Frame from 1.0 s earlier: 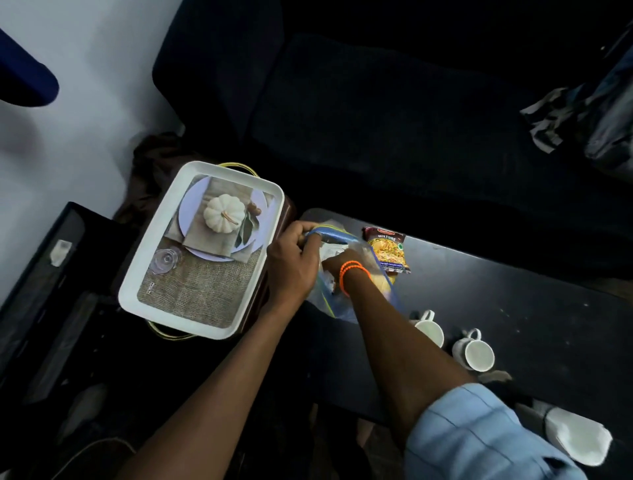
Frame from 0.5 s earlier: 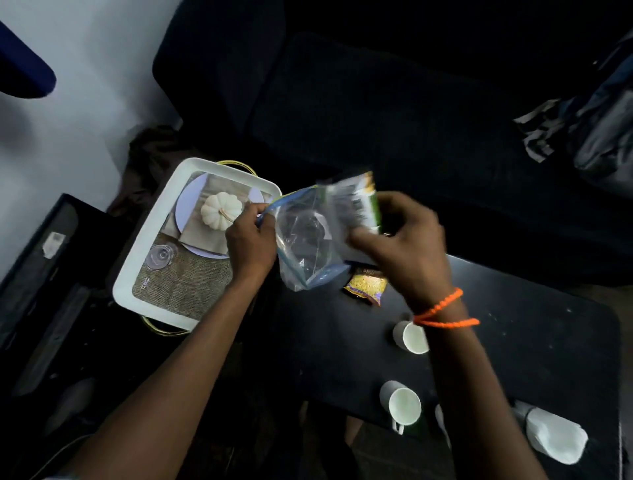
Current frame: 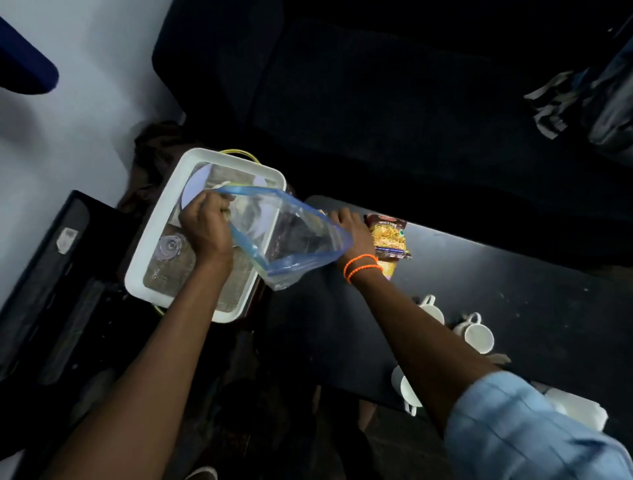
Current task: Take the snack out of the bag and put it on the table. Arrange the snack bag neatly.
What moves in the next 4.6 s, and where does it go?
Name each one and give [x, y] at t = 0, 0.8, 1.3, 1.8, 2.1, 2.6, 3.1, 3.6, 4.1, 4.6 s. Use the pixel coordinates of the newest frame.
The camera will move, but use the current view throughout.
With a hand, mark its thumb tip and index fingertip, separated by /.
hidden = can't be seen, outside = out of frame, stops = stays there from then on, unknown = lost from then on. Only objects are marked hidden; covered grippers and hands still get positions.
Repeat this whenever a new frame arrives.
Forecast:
clear zip bag with blue seal: [285, 236] [292, 212] [477, 208] [603, 287] outside outside outside hidden hidden hidden
maroon snack mixture packet: [388, 238] [388, 238] [388, 238] [388, 238] [388, 238] [388, 238] [388, 238] [387, 237] [455, 244] [486, 275]
left hand: [224, 205]/[234, 202] [240, 175]/[275, 214] [488, 198]/[443, 158] [554, 254]/[568, 264] outside outside [574, 310]/[585, 319] [378, 226]/[366, 244] [447, 254]/[441, 241] [475, 286]/[482, 257]
right hand: [329, 231]/[335, 222] [299, 237]/[307, 197] [456, 206]/[431, 196] [591, 316]/outside outside outside outside [402, 232]/[407, 241] [457, 256]/[469, 246] [493, 287]/[495, 272]

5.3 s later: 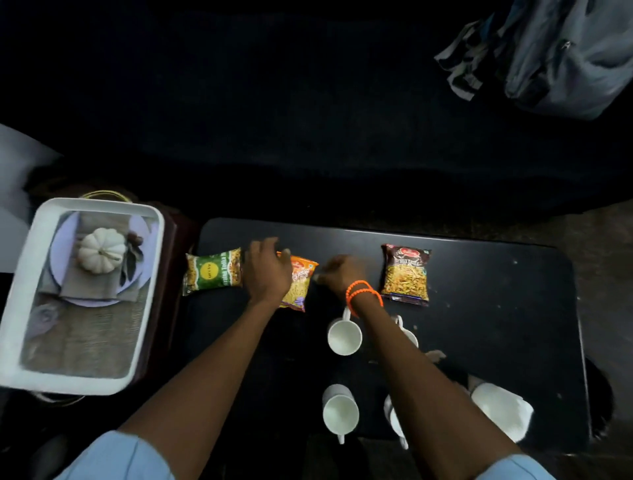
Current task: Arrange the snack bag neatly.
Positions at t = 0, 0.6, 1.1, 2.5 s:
green snack packet: [213, 271] [213, 271] [213, 271] [288, 258]
orange and yellow snack packet: [297, 282] [344, 263] stops
left hand: [285, 251]/[276, 245] [332, 268]/[329, 259] [326, 269]/[321, 256] [286, 266]/[268, 236]
right hand: [315, 279]/[325, 275] [339, 269]/[356, 260] [340, 278]/[360, 268] [291, 270]/[300, 246]

